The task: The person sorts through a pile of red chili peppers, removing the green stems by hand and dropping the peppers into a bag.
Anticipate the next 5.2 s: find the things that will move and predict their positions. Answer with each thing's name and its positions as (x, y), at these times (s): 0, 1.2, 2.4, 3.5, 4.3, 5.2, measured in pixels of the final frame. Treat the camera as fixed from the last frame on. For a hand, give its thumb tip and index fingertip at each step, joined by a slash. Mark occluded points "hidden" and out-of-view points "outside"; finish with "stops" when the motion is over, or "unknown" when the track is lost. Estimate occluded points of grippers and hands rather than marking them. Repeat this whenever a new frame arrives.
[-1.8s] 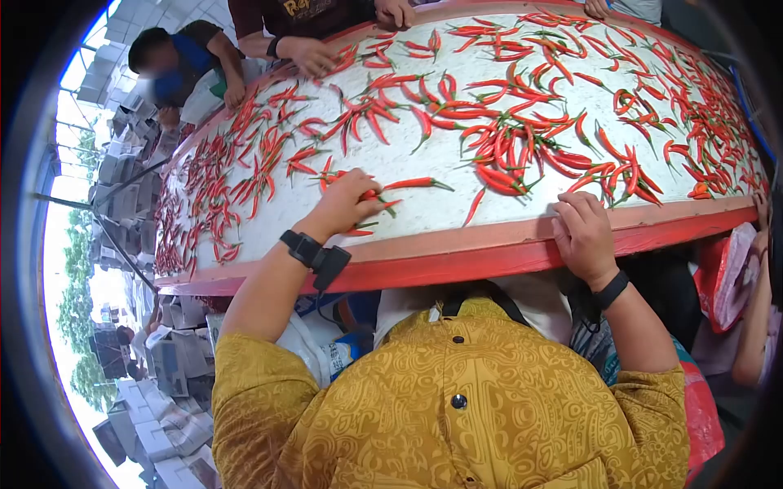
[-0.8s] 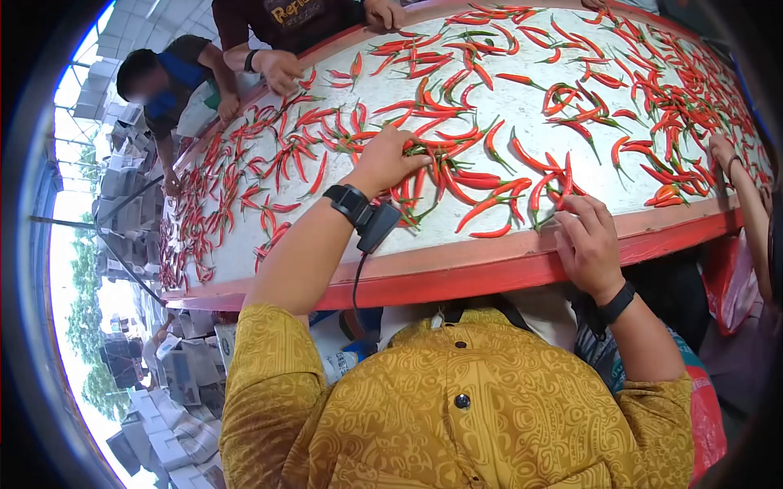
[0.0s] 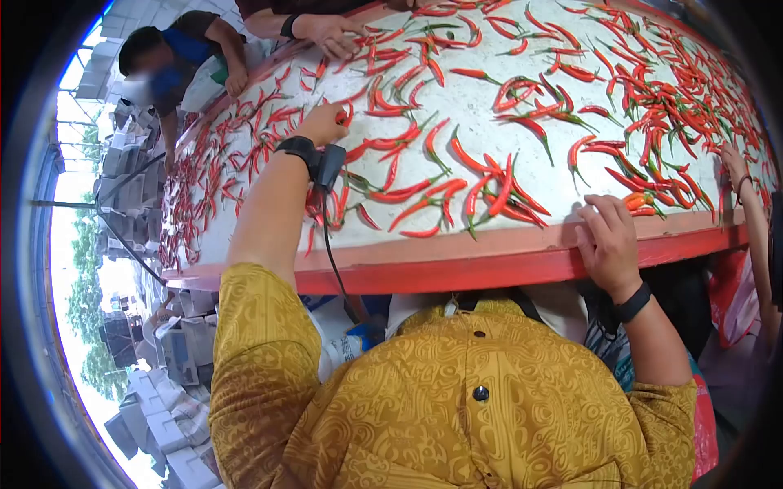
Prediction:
small bunch of red chili peppers: (343, 119) (331, 151) (657, 126) (673, 94) (651, 73) (742, 154)
left hand: (345, 132)/(340, 118) (344, 162)/(343, 156) (664, 137)/(657, 118) (680, 107)/(669, 94) (659, 85)/(649, 84) (738, 151)/(744, 165)

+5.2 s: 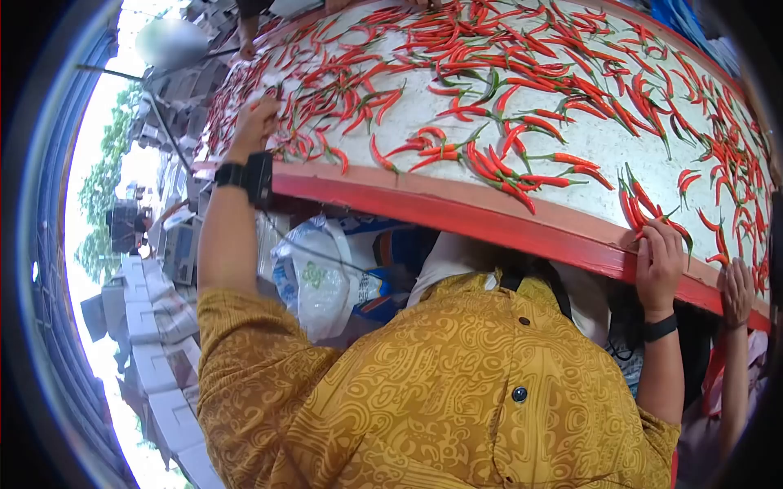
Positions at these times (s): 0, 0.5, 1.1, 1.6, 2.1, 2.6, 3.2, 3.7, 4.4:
red chili pepper: (382, 155) (382, 155) (406, 132) (345, 153) hidden hidden hidden hidden hidden
left hand: (277, 103)/(266, 114) (315, 305)/(316, 305) (414, 142)/(408, 134) (358, 152)/(350, 154) (402, 319)/(390, 314) (512, 180)/(494, 175) (669, 174)/(661, 169) (713, 229)/(706, 215) (756, 271)/(760, 251)
right hand: (647, 239)/(648, 228) (684, 254)/(684, 244) (712, 268)/(713, 259) (731, 279)/(731, 271) (746, 288)/(746, 280) (754, 294)/(756, 287) (765, 303)/(766, 297) unknown

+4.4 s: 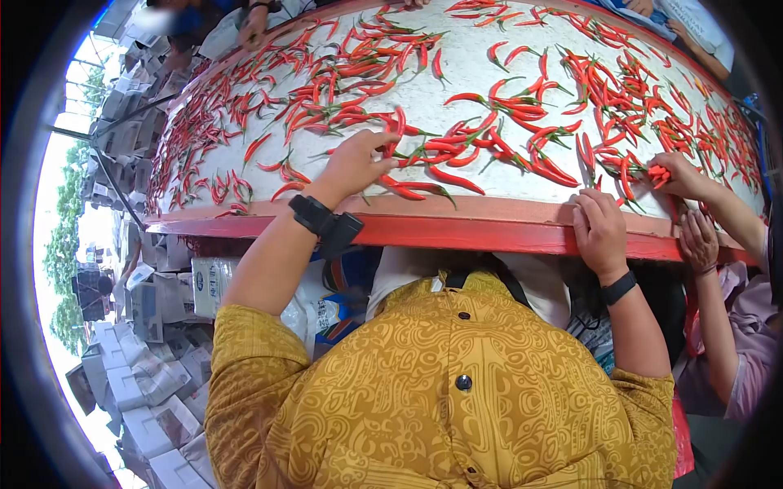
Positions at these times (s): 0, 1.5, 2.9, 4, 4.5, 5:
handful of red and orange chili peppers with green stems: (391, 141) (611, 193) (699, 204) (729, 230) (695, 163) (703, 170)
left hand: (393, 167)/(395, 138) (616, 192)/(616, 183) (699, 211)/(704, 201) (730, 228)/(730, 225) (696, 166)/(694, 156) (701, 175)/(706, 167)
right hand: (579, 210)/(581, 199) (694, 197)/(695, 180) (709, 186)/(702, 169) (746, 217)/(744, 218) (750, 249)/(750, 237) (755, 250)/(755, 244)

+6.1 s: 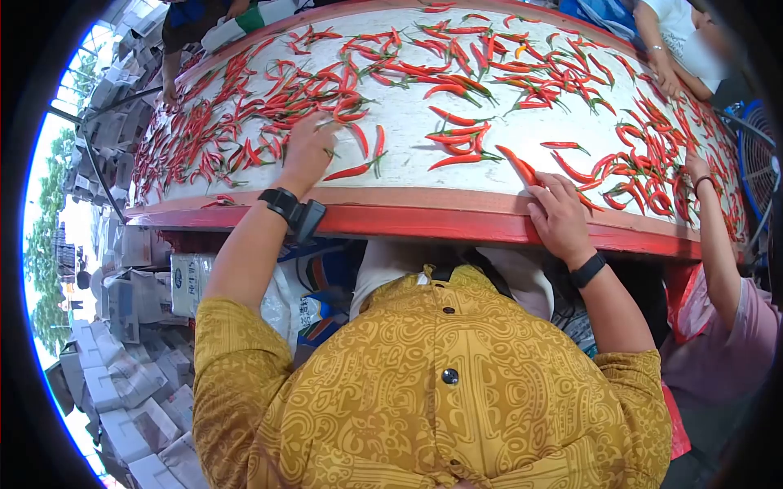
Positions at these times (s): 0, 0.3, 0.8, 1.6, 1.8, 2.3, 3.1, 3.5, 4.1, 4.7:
handful of red and orange chili peppers with green stems: (328, 147) (381, 134) (456, 131) (526, 110) (550, 92) (613, 135) (637, 164) (634, 166) (689, 153) (698, 156)
left hand: (332, 136)/(337, 122) (388, 142)/(376, 136) (460, 142)/(450, 136) (529, 108)/(527, 105) (555, 102)/(552, 97) (615, 134)/(616, 128) (641, 175)/(635, 165) (637, 175)/(629, 167) (692, 157)/(687, 147) (701, 167)/(695, 151)
right hand: (534, 207)/(534, 189) (564, 208)/(564, 194) (606, 215)/(607, 202) (653, 228)/(655, 215) (663, 228)/(666, 217) (685, 234)/(687, 225) (707, 238)/(709, 233) (715, 241)/(716, 235) (725, 244)/(726, 239) (731, 247)/(732, 241)

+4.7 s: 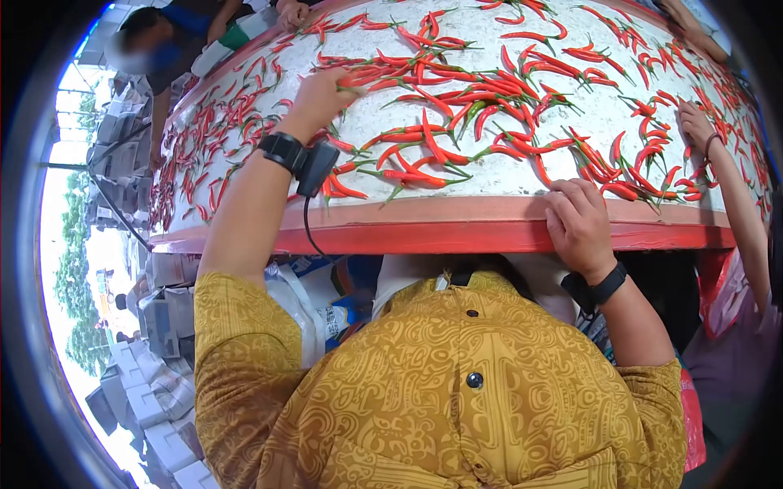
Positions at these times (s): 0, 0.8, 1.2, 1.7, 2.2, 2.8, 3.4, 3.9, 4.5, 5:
handful of red and orange chili peppers with green stems: (347, 87) (546, 161) (593, 152) (641, 118) (608, 87) (659, 92) (725, 163) (737, 172) (752, 188) (753, 185)
left hand: (359, 97)/(349, 83) (543, 169)/(546, 154) (598, 164)/(598, 150) (645, 131)/(641, 121) (610, 88)/(604, 78) (665, 117)/(656, 106) (727, 172)/(725, 158) (738, 183)/(736, 168) (754, 195)/(752, 185) (755, 192)/(752, 185)
right hand: (553, 211)/(553, 197) (642, 212)/(642, 201) (662, 209)/(662, 192) (690, 213)/(691, 201) (710, 218)/(712, 206) (729, 221)/(730, 210) (744, 225)/(746, 218) (754, 226)/(755, 223) (762, 228)/(763, 225) (770, 217)/(771, 209)

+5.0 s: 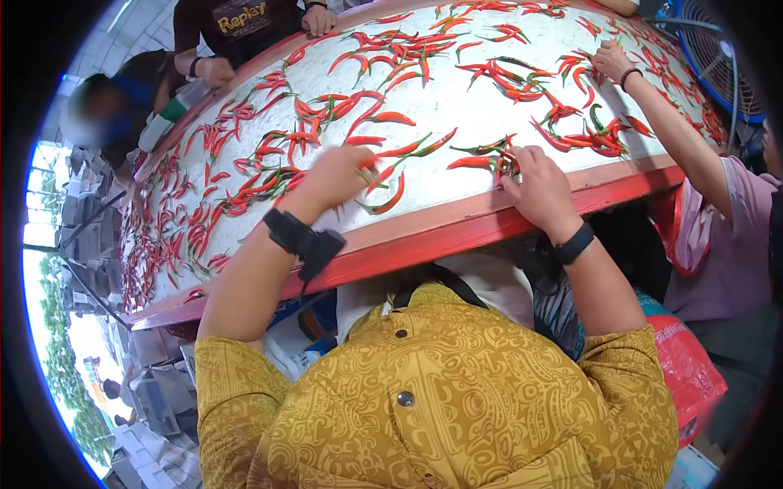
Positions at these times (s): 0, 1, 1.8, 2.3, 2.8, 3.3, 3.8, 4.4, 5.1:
handful of red and orange chili peppers with green stems: (367, 165) (387, 62) (448, 51) (518, 83) (559, 114) (597, 122) (624, 79) (682, 88) hidden
left hand: (375, 175)/(373, 165) (390, 67)/(383, 66) (449, 57)/(443, 55) (522, 89)/(516, 78) (559, 120)/(554, 114) (600, 127)/(594, 117) (627, 86)/(622, 78) (680, 76)/(677, 74) (604, 321)/(577, 331)
right hand: (509, 174)/(511, 154) (578, 184)/(575, 169) (629, 172)/(629, 161) (655, 164)/(655, 158) (671, 160)/(671, 156) (684, 158)/(684, 154) (695, 156)/(695, 152) (704, 154)/(703, 152) (714, 151)/(713, 150)

